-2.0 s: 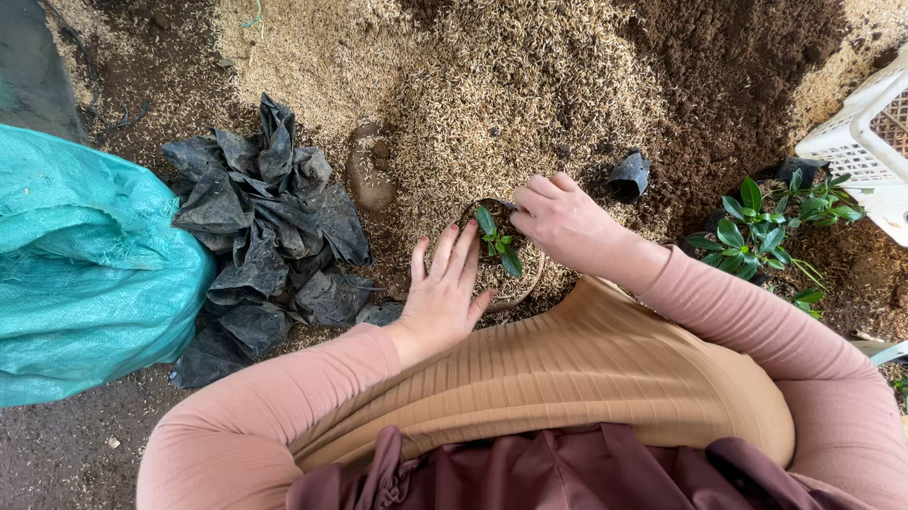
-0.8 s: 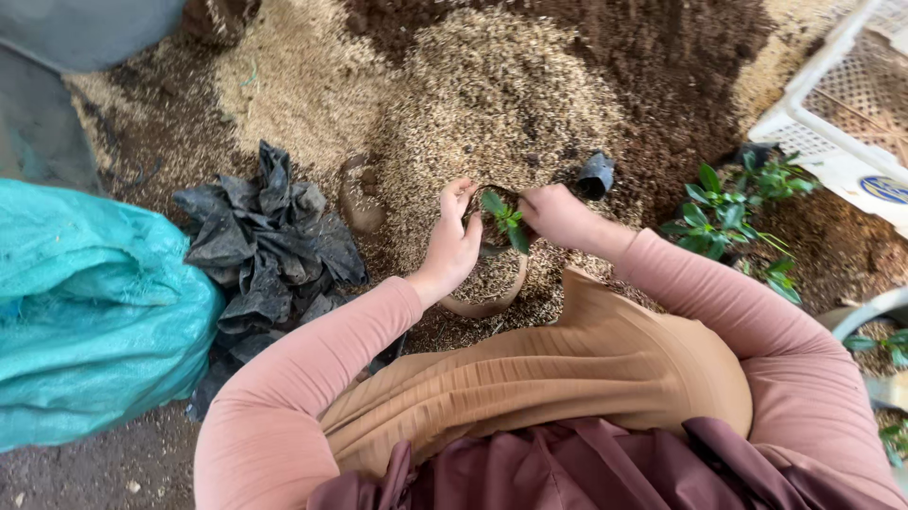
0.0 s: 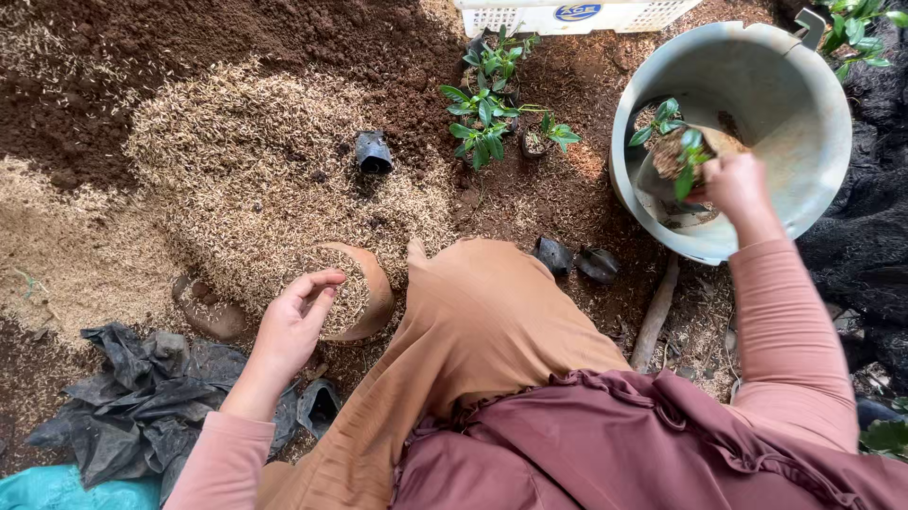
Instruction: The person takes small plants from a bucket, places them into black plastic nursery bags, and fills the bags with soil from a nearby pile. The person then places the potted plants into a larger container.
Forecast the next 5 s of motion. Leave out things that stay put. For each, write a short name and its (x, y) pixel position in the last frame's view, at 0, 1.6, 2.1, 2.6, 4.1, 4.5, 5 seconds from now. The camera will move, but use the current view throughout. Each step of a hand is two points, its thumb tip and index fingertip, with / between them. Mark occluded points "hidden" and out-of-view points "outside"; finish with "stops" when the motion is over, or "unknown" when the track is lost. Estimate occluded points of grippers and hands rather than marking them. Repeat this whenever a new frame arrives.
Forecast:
small-leaved seedling in black nursery bag: (684, 166) (635, 251) hidden hidden hidden hidden hidden
broad-leaved seedling in black nursery bag: hidden hidden (262, 296) (241, 303) (250, 311) stops
left hand: (332, 291)/(343, 279) (232, 353)/(240, 347) (256, 335)/(260, 322) (227, 329)/(214, 309) (259, 328)/(243, 319) (230, 326)/(225, 316) (230, 330)/(228, 318)

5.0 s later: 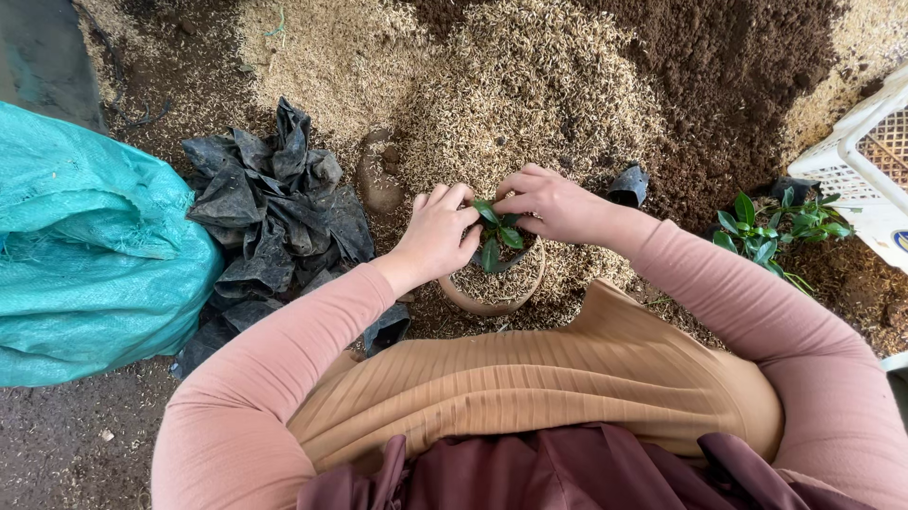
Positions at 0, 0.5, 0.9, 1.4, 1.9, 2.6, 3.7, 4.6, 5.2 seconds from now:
left hand: (475, 234)/(479, 222) (478, 244)/(478, 222) (485, 255)/(486, 232) (485, 254)/(483, 238) (485, 246)/(480, 236) (476, 246)/(479, 225) (480, 253)/(484, 231) (472, 266)/(486, 256) (479, 237)/(467, 224)
right hand: (521, 226)/(499, 213) (529, 243)/(514, 215) (527, 252)/(512, 222) (520, 262)/(518, 227) (517, 253)/(510, 227) (532, 242)/(532, 234) (540, 250)/(535, 239) (525, 273)/(513, 261) (531, 220)/(535, 196)

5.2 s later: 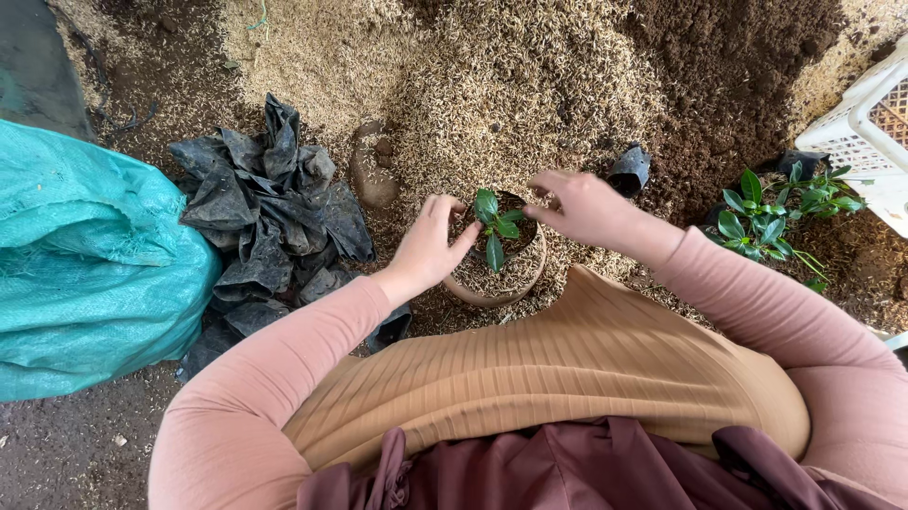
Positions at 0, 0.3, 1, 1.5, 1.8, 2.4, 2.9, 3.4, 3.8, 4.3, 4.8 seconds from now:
broad-leaved seedling in black nursery bag: (497, 228) (496, 228) outside outside (883, 377) (869, 377) (869, 377) hidden hidden hidden hidden
dusty grey-black nursery bag: hidden hidden hidden hidden hidden hidden hidden hidden (365, 226) (448, 153) (447, 155)
left hand: (473, 229)/(461, 216) (471, 222)/(469, 223) (518, 245)/(490, 242) (496, 263)/(481, 244) (455, 274)/(439, 266) (412, 229)/(392, 228) (339, 245)/(318, 246) (358, 235)/(344, 248) (363, 186)/(362, 196) (389, 119)/(378, 135) (405, 159)/(395, 150)
right hand: (525, 209)/(528, 184) (521, 215)/(527, 224) outside outside (884, 383)/(889, 373) (639, 225)/(627, 208) (693, 314)/(694, 309) (644, 268)/(628, 254) (437, 227)/(422, 194) (465, 98)/(467, 110) (498, 130)/(504, 128)

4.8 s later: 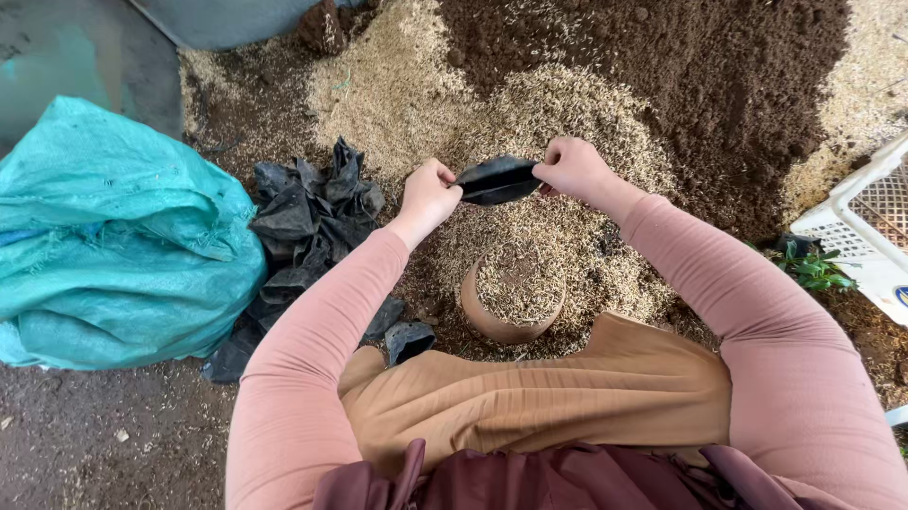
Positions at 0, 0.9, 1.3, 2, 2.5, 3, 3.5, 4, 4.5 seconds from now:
dusty grey-black nursery bag: (498, 180) (523, 209) (508, 184) (378, 241) (389, 182) stops
black nursery bag with drainage holes: hidden hidden hidden hidden hidden (381, 220) (445, 195) (477, 203) (488, 192)
left hand: (456, 190)/(448, 181) (480, 197)/(503, 189) (459, 188)/(475, 182) (340, 241)/(358, 236) (366, 282)/(347, 255) (360, 238)/(360, 235) (418, 197)/(424, 205) (453, 208)/(466, 197) (457, 186)/(463, 195)
right hand: (540, 173)/(545, 172) (540, 169)/(555, 189) (555, 171)/(545, 183) (503, 242)/(496, 244) (514, 235)/(508, 238) (491, 219)/(487, 223) (483, 195)/(472, 167) (489, 186)/(491, 179) (516, 187)/(515, 179)

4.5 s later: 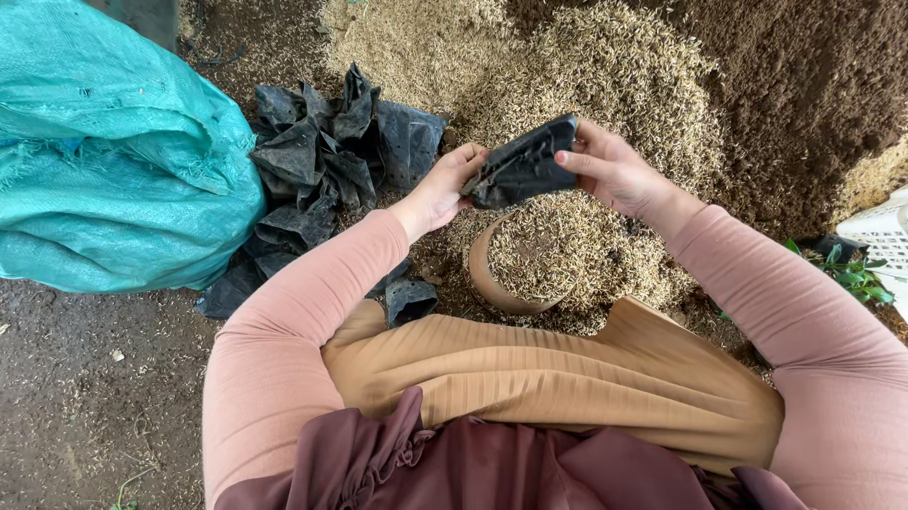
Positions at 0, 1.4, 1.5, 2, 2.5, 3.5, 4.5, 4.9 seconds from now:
black nursery bag with drainage holes: (521, 164) (543, 213) (549, 211) (551, 214) (541, 222) (551, 221) (540, 225) (539, 220)
left hand: (486, 153)/(490, 164) (519, 204)/(534, 200) (520, 204)/(534, 200) (519, 203)/(538, 184) (526, 205)/(537, 188) (525, 211)/(543, 189) (511, 226)/(533, 200) (514, 227)/(535, 192)
right hand: (554, 163)/(553, 154) (566, 139)/(549, 139) (541, 139)/(529, 123) (540, 204)/(546, 167) (547, 177)/(544, 162) (541, 204)/(563, 171) (538, 248)/(546, 251) (550, 235)/(552, 240)

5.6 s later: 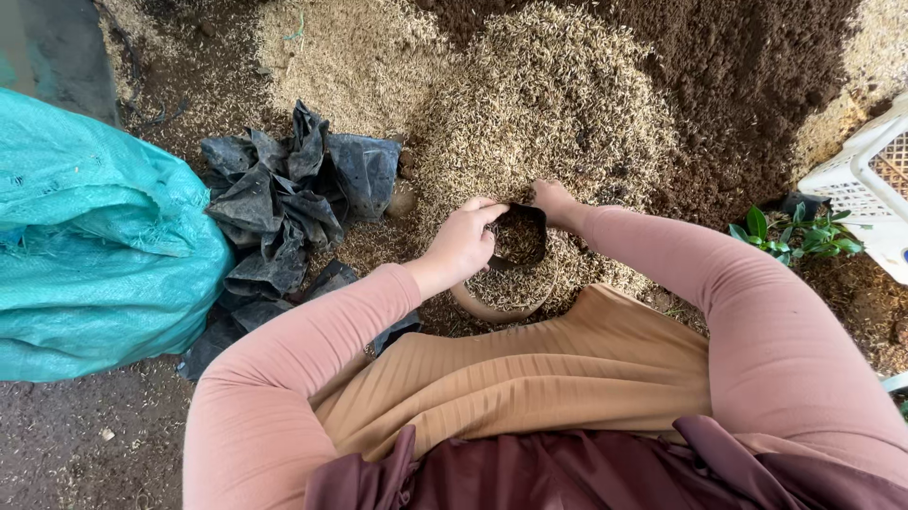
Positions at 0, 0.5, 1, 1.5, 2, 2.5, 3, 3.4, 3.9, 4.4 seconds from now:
black nursery bag with drainage holes: (516, 237) (513, 230) (488, 220) (502, 237) (497, 237) (501, 235) (498, 226) (489, 229) stops
left hand: (486, 235)/(504, 212) (488, 235)/(500, 204) (478, 244)/(467, 191) (475, 226)/(486, 207) (470, 232)/(486, 204) (464, 237)/(483, 224) (467, 224)/(478, 199) (468, 219)/(486, 207) (461, 216)/(486, 204) (465, 223)/(489, 205)
right hand: (514, 213)/(530, 204) (512, 194)/(502, 188) (493, 244)/(492, 241) (513, 234)/(509, 226) (511, 239)/(504, 235) (531, 206)/(521, 217) (531, 281)/(519, 260) (517, 241)/(511, 227) (508, 248)/(508, 246) (503, 251)/(492, 251)

